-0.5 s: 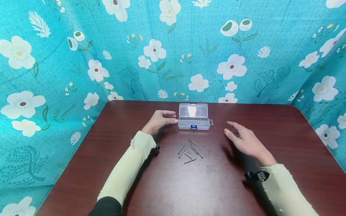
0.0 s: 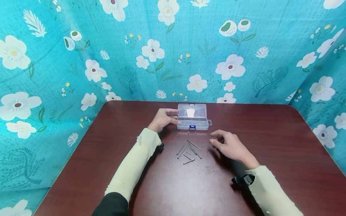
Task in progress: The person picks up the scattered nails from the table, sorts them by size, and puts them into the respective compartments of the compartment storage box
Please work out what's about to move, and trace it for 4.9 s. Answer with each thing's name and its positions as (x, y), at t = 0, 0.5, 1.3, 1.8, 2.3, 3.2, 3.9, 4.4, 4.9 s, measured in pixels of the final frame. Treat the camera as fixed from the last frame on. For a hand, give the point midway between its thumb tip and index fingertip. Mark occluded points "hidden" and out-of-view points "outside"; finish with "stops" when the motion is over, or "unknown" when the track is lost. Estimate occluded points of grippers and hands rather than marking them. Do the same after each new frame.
long metal nail: (195, 145) (195, 145) (194, 145) (193, 145) (195, 142) (194, 123) (191, 118) (190, 119) (192, 123)
right hand: (214, 138) (206, 143) (204, 148) (204, 148) (205, 141) (204, 122) (201, 118) (199, 117) (202, 123)

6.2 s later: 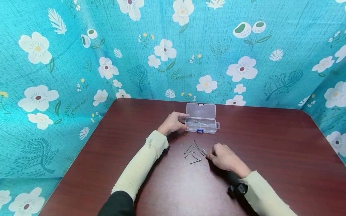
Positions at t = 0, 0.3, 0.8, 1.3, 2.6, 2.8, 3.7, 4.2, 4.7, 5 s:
long metal nail: (205, 152) (206, 145) (205, 141) (206, 134) (204, 126) (204, 126) hidden hidden hidden hidden
right hand: (214, 158) (213, 150) (214, 142) (215, 134) (214, 127) (213, 126) (208, 143) (205, 153) (206, 156) (207, 155)

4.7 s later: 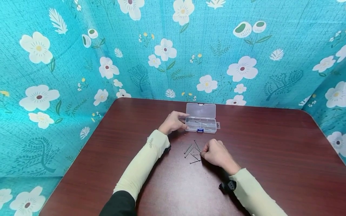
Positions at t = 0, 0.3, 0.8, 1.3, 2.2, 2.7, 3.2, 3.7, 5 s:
long metal nail: (198, 151) (198, 150) (201, 147) (203, 140) (208, 127) (205, 125) hidden hidden hidden
right hand: (206, 155) (207, 155) (209, 148) (212, 138) (216, 124) (213, 123) (212, 129) (203, 145) (208, 138)

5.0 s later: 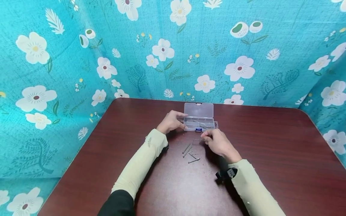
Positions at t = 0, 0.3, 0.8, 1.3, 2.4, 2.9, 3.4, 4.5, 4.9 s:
long metal nail: (198, 139) (201, 133) (206, 125) (206, 125) hidden hidden hidden hidden hidden
long metal nail: (194, 161) (194, 161) (194, 161) (194, 161) (194, 161) (194, 161) (194, 162) (195, 148) (198, 144)
right hand: (206, 138) (209, 132) (213, 124) (213, 121) (206, 130) (200, 156) (201, 161) (202, 147) (205, 143)

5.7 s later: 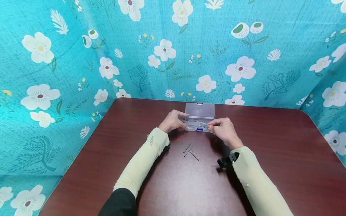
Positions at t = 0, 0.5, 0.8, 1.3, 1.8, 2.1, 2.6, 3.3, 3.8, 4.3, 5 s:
long metal nail: (189, 152) (189, 152) (189, 152) (189, 152) (189, 152) (189, 152) (189, 152) (189, 152) (187, 152) (188, 152) (191, 138)
right hand: (211, 127) (214, 125) (212, 124) (211, 123) (211, 125) (210, 127) (205, 134) (195, 148) (197, 148) (199, 147) (201, 139)

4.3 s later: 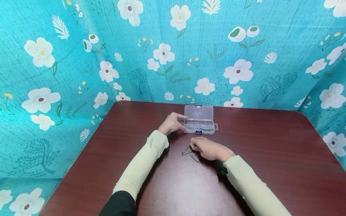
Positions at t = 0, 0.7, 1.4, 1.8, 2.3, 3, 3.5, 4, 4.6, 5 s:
long metal nail: (187, 154) (190, 140) (196, 128) (198, 121) (197, 121) hidden hidden hidden hidden hidden
long metal nail: (186, 150) (186, 150) (186, 150) (186, 150) (186, 150) (186, 150) (186, 150) (185, 149) (189, 144) (191, 134)
right hand: (198, 149) (200, 140) (206, 128) (208, 121) (206, 121) (201, 129) (192, 145) (195, 148) (199, 141) (201, 131)

